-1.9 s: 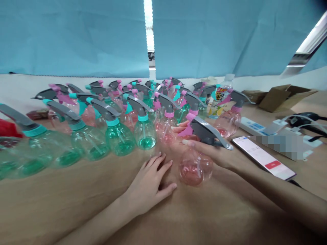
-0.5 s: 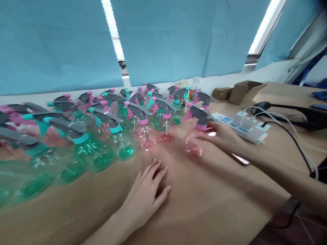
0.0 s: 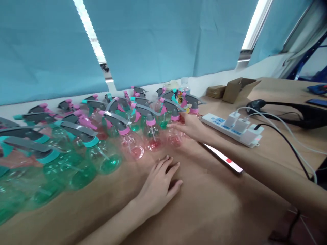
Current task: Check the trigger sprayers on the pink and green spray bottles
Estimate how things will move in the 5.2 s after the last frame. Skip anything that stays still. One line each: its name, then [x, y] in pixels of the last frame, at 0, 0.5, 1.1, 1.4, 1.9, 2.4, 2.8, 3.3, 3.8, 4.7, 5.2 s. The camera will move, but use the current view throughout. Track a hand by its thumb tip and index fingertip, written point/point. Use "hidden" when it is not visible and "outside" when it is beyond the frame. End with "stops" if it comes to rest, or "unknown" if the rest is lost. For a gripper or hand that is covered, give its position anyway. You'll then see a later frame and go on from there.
pink spray bottle: [193, 111] [193, 111] [193, 111] [194, 118] [196, 126] [136, 191] [108, 226] [104, 205] [111, 196] [115, 191] [117, 192]
left hand: [180, 181]/[179, 166] [183, 177]/[183, 162] [182, 174]/[183, 162] [184, 170]/[186, 160] [179, 168]/[173, 150] [153, 200]/[139, 167] [147, 232]/[135, 181] [133, 215]/[129, 184] [131, 211]/[132, 186] stops
right hand: [169, 125]/[178, 123] [166, 121]/[172, 116] [201, 115]/[203, 115] [189, 111]/[190, 109] [193, 120]/[191, 116] [132, 195]/[134, 172] [81, 231]/[79, 198] [113, 169]/[116, 166] [118, 163]/[128, 168] [114, 183]/[108, 167] [114, 179]/[112, 165]

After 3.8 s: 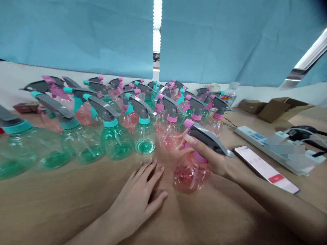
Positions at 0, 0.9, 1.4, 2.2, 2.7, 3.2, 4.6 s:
pink spray bottle: [194, 164] [198, 160] [198, 162] [199, 160] [199, 161] [204, 161] hidden
right hand: [186, 139]/[185, 148] [178, 157]/[169, 140] [178, 152]/[171, 140] [185, 154]/[174, 141] [189, 158]/[185, 151] [193, 157]/[198, 154] unknown

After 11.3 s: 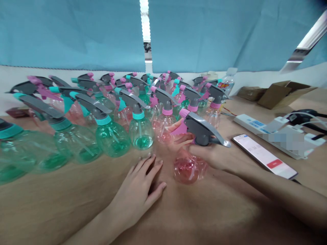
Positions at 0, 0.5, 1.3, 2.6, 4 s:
pink spray bottle: [191, 157] [191, 156] [190, 154] [225, 113] [226, 116]
left hand: [163, 182]/[162, 163] [163, 183]/[163, 164] [162, 182]/[162, 163] [231, 152]/[227, 142] [219, 162]/[219, 152]

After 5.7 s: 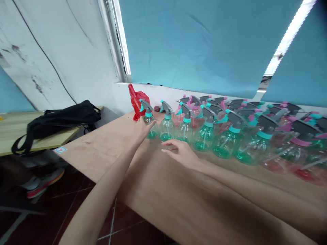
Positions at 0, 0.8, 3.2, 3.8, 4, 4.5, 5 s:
green spray bottle: hidden [223, 172] outside stops
right hand: [164, 151]/[161, 146] [209, 161]/[207, 145] outside outside unknown

